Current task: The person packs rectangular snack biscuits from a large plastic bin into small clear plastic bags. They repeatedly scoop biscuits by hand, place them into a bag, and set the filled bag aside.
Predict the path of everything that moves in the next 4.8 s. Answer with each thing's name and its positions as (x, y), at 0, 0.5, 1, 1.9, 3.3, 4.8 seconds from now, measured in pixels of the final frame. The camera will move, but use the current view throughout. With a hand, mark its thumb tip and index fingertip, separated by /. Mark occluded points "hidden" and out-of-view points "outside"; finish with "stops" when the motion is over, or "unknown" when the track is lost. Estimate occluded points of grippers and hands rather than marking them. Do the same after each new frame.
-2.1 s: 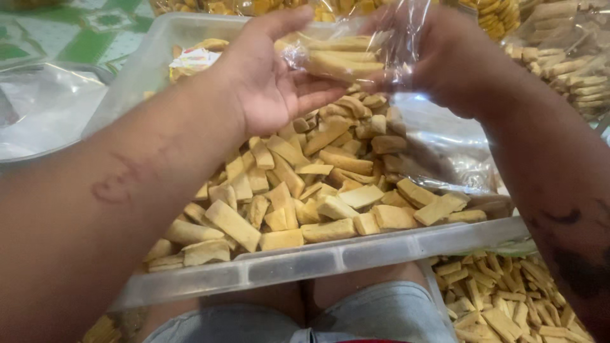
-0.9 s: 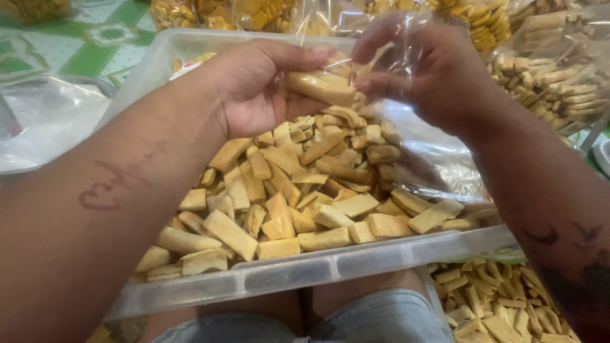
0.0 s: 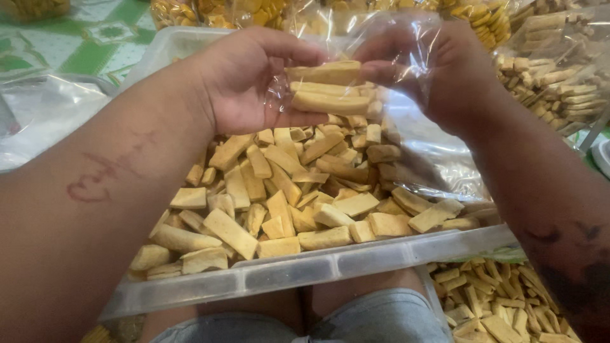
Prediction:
clear plastic bag of biscuits: (343, 76) (330, 87) (333, 87) (330, 94) (291, 95) (272, 93)
long biscuit with a brown spot: hidden hidden hidden hidden (392, 66) (278, 223)
left hand: (319, 45)/(334, 64) (319, 59)/(327, 73) (323, 58)/(332, 68) (328, 70)/(330, 82) (283, 77)/(286, 84) (268, 63)/(274, 70)
right hand: (367, 76)/(363, 66) (351, 114)/(361, 83) (359, 99)/(360, 77) (370, 88)/(363, 85) (429, 71)/(416, 78) (296, 209)/(280, 189)

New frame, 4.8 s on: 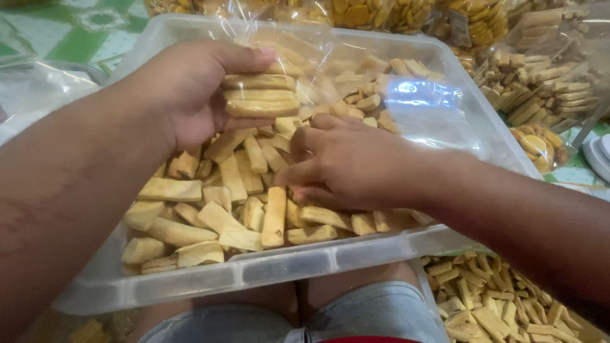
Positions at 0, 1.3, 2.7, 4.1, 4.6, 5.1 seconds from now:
clear plastic bag of biscuits: (270, 84) (296, 89) (272, 74) (311, 83) (273, 62) (268, 66)
rectangular biscuit: hidden (335, 66) (262, 63) (302, 78) (262, 57) (257, 63)
rectangular biscuit: hidden hidden hidden (354, 40) (269, 38) (260, 45)
left hand: (267, 53)/(272, 61) (288, 41)/(303, 61) (268, 32)/(271, 38) (301, 32)/(318, 50) (261, 4)/(270, 32) (251, 12)/(261, 26)
right hand: (293, 202)/(277, 182) (361, 72)/(355, 53) (285, 200)/(251, 169) (383, 51)/(394, 44) (364, 73)/(357, 72) (342, 185)/(314, 167)

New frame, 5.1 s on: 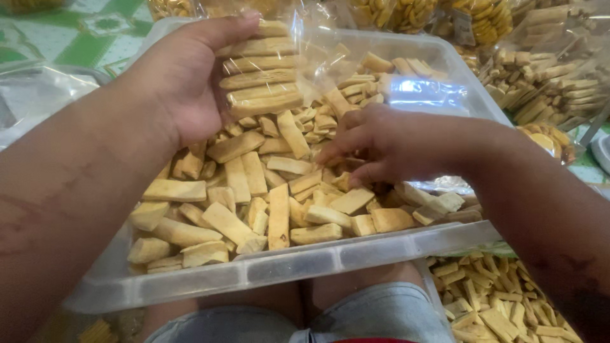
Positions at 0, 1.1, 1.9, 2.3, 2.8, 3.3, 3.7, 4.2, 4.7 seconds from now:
clear plastic bag of biscuits: (270, 67) (272, 72) (305, 86) (314, 88) (319, 89) (307, 93) (306, 97) (293, 92) (282, 80)
rectangular biscuit: (259, 64) (262, 68) (294, 86) (299, 93) (303, 95) (295, 101) (298, 101) (284, 98) (273, 86)
rectangular biscuit: (261, 47) (263, 51) (300, 68) (306, 76) (311, 76) (302, 84) (302, 84) (288, 84) (278, 72)
rectangular biscuit: hidden (346, 131) (365, 27) (340, 54) (328, 55) (307, 62) (303, 64) (292, 61) (280, 50)
left hand: (253, 14)/(263, 28) (258, 21)/(269, 35) (279, 27)/(300, 50) (294, 35)/(313, 57) (313, 54)/(329, 64) (310, 65)/(321, 72) (310, 65)/(321, 71) (302, 59)/(312, 67) (288, 49)/(296, 54)
right hand: (344, 184)/(317, 167) (344, 157)/(329, 154) (391, 44)/(402, 34) (366, 64)/(371, 53) (352, 67)/(380, 55) (347, 75)/(358, 67) (343, 76)/(358, 68) (351, 91)/(334, 89) (358, 134)/(347, 123)

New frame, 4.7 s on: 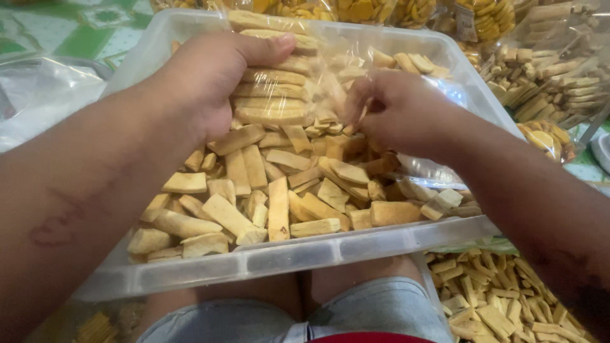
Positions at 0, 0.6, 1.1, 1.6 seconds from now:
left hand: (288, 40)/(296, 45) (291, 36)/(302, 45) (289, 36)/(299, 42) (285, 27)/(296, 36)
right hand: (358, 127)/(347, 116) (336, 169)/(329, 150) (319, 189)/(299, 171) (319, 146)/(309, 139)

